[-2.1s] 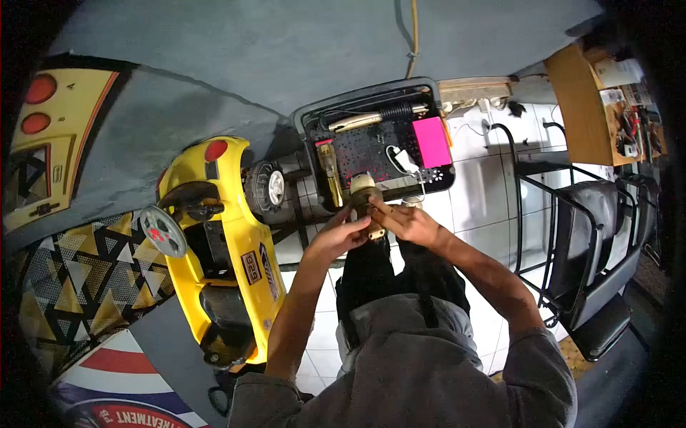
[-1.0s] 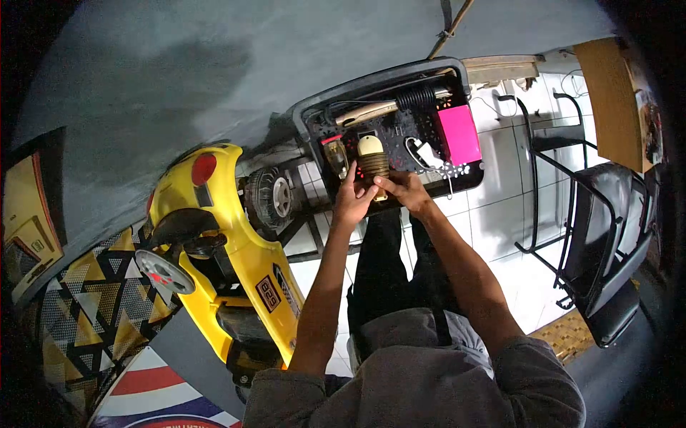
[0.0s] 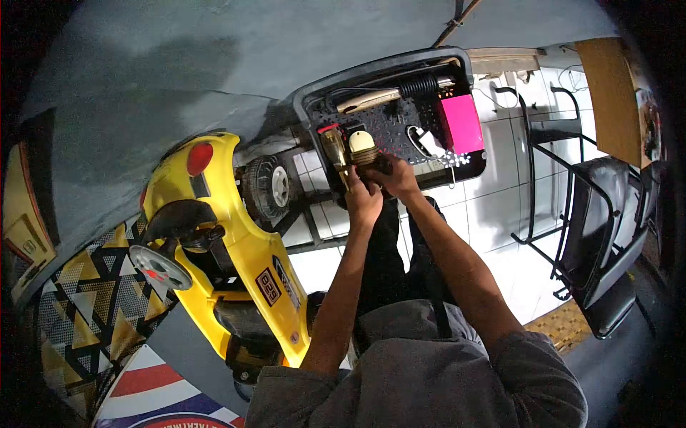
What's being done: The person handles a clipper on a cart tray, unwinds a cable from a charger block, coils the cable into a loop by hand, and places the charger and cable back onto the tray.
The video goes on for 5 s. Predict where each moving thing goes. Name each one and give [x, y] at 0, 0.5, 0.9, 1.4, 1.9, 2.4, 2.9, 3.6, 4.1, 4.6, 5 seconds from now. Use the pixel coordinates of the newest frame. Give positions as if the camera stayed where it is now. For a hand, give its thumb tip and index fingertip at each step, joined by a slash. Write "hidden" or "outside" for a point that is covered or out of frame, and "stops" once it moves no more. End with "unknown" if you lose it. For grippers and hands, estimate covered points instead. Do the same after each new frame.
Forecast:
white charger block with cable: [429, 142] [429, 142] [429, 142] [416, 144] [431, 227] [420, 307] [434, 353] [468, 394] [481, 384] [482, 368] [491, 378]
left hand: [372, 180]/[352, 166] [361, 188]/[350, 166] [357, 188]/[352, 168] [397, 196]/[388, 179] [442, 240]/[437, 226] [428, 345]/[417, 323] [434, 383]/[434, 363] outside/[472, 425] [478, 425]/[486, 415] [484, 399]/[486, 396] [492, 415]/[501, 408]
right hand: [366, 172]/[374, 158] [368, 177]/[379, 162] [371, 184]/[383, 156] [421, 162]/[418, 143] [453, 268]/[468, 227] [487, 339]/[485, 331] [468, 402]/[470, 400] [486, 412]/[486, 410] [506, 400]/[507, 399] [497, 411]/[499, 408] [511, 398]/[511, 394]

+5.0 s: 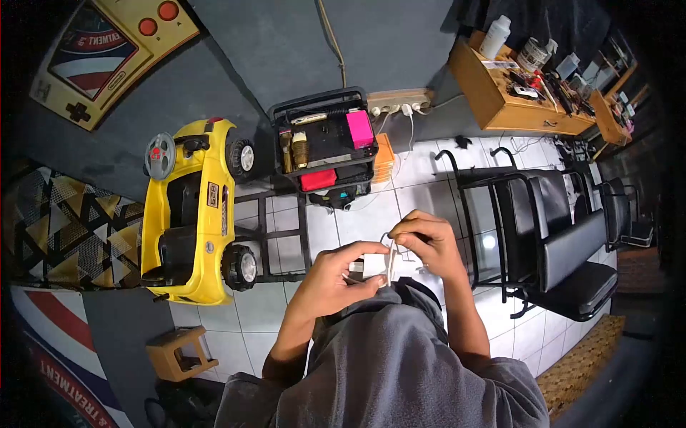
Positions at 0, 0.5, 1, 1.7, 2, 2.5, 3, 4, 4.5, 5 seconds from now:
white charger block with cable: [381, 264] [356, 215] [382, 246] [356, 230] [347, 211] [354, 209] [390, 264] [359, 217] [330, 193] [337, 199]
left hand: [380, 281]/[385, 254] [356, 228]/[346, 206] [379, 256]/[380, 231] [353, 238]/[349, 215] [335, 219]/[333, 205] [348, 215]/[342, 202] [377, 263]/[380, 249] [359, 221]/[353, 205] [322, 208]/[309, 189] [341, 210]/[327, 197]
right hand: [396, 241]/[393, 235] [374, 284]/[370, 271] [409, 258]/[408, 249] [372, 263]/[371, 253] [375, 269]/[371, 257] [378, 278]/[376, 265] [404, 236]/[404, 229] [380, 260]/[374, 256] [430, 227]/[424, 227] [391, 240]/[380, 239]

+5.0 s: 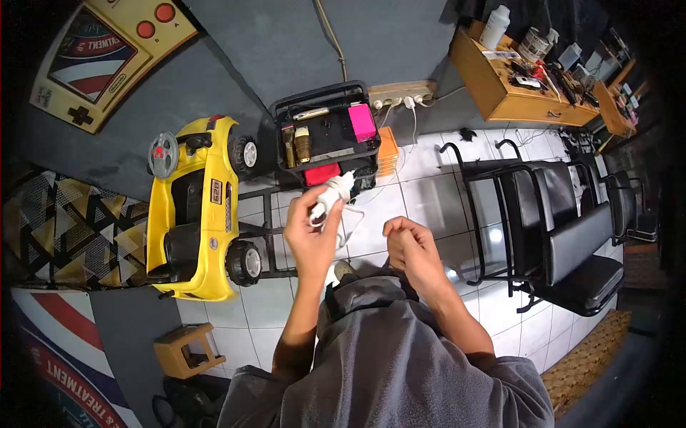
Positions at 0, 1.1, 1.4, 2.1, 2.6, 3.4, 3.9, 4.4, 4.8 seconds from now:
white charger block with cable: [336, 192] [377, 236] [374, 224] [367, 202] [375, 213] [403, 248] [370, 212] [373, 217] [369, 212]
left hand: [340, 203]/[326, 189] [381, 241]/[368, 232] [378, 222]/[364, 223] [355, 205]/[349, 208] [371, 221]/[360, 214] [395, 255]/[397, 232] [373, 218]/[364, 203] [370, 221]/[361, 207] [369, 222]/[356, 205]
right hand: [391, 232]/[380, 231] [401, 239]/[399, 227] [395, 262]/[394, 252] [386, 275]/[383, 269] [428, 222]/[430, 215] [408, 212]/[407, 209] [380, 256]/[381, 246] [395, 263]/[393, 256] [397, 262]/[396, 255]

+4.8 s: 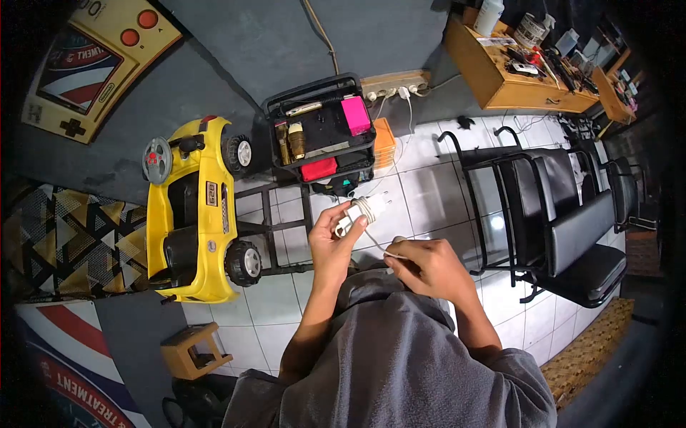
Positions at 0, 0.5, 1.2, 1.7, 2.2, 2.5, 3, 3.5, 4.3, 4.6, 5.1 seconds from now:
white charger block with cable: [362, 211] [393, 240] [376, 212] [364, 207] [377, 215] [373, 220] [369, 235] [376, 229] stops
left hand: [364, 221]/[350, 204] [383, 244]/[385, 220] [366, 220]/[367, 201] [366, 214]/[356, 200] [387, 227]/[375, 198] [372, 219]/[367, 199] [348, 219]/[377, 219] [384, 229]/[392, 217] [379, 231]/[377, 208] [379, 234]/[378, 211] [379, 232]/[370, 217]
right hand: [393, 262]/[391, 256] [410, 217]/[416, 211] [387, 229]/[386, 230] [392, 255]/[383, 246] [405, 205]/[398, 204] [402, 213]/[393, 212] [393, 235]/[393, 226] [392, 236]/[395, 227] [390, 235]/[391, 227] [386, 228]/[391, 220] [388, 230]/[394, 221]

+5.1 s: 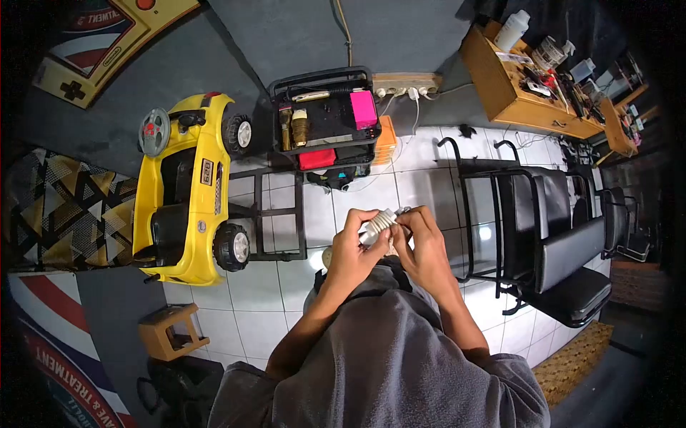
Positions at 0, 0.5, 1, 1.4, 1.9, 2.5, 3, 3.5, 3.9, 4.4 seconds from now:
white charger block with cable: [378, 225] [382, 231] [379, 232] [384, 241] [385, 252] [388, 244] [389, 249] [391, 250] stops
left hand: [383, 231]/[375, 215] [393, 233]/[385, 219] [390, 239]/[377, 218] [391, 251]/[382, 229] [380, 261]/[383, 235] [379, 246]/[382, 230] [384, 254]/[383, 240] [389, 256]/[390, 240] [383, 249]/[380, 239] [385, 242]/[385, 238]
right hand: [393, 230]/[400, 221] [403, 227]/[410, 218] [401, 235]/[406, 227] [412, 238]/[410, 221] [412, 231]/[402, 227] [414, 227]/[412, 213] [420, 244]/[408, 230] [407, 241]/[407, 232] [418, 238]/[415, 233] [424, 281]/[422, 251]

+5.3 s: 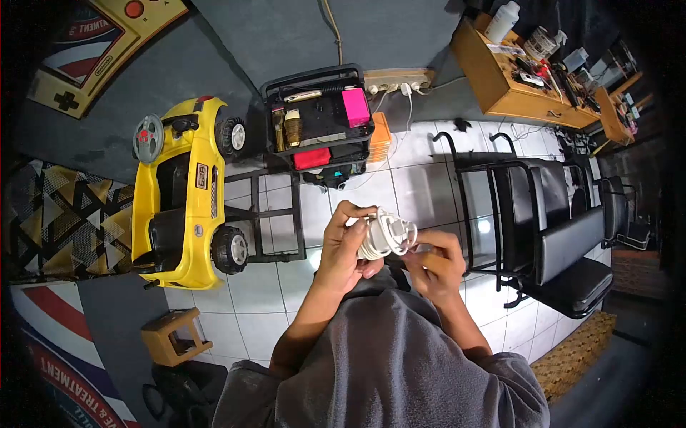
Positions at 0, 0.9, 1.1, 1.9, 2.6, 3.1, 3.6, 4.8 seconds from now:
white charger block with cable: [383, 235] [397, 256] [391, 244] [394, 230] [371, 228] [366, 260] [376, 266] [362, 266]
left hand: [359, 215]/[365, 214] [388, 255]/[384, 239] [393, 252]/[379, 233] [395, 244]/[393, 204] [382, 240]/[369, 213] [361, 232]/[382, 249] [375, 243]/[391, 251] [364, 238]/[376, 256]
right hand: [396, 256]/[410, 249] [430, 230]/[416, 228] [420, 245]/[418, 225] [404, 246]/[408, 240] [388, 246]/[392, 231] [375, 267]/[387, 266] [393, 271]/[405, 272] [375, 269]/[384, 266]

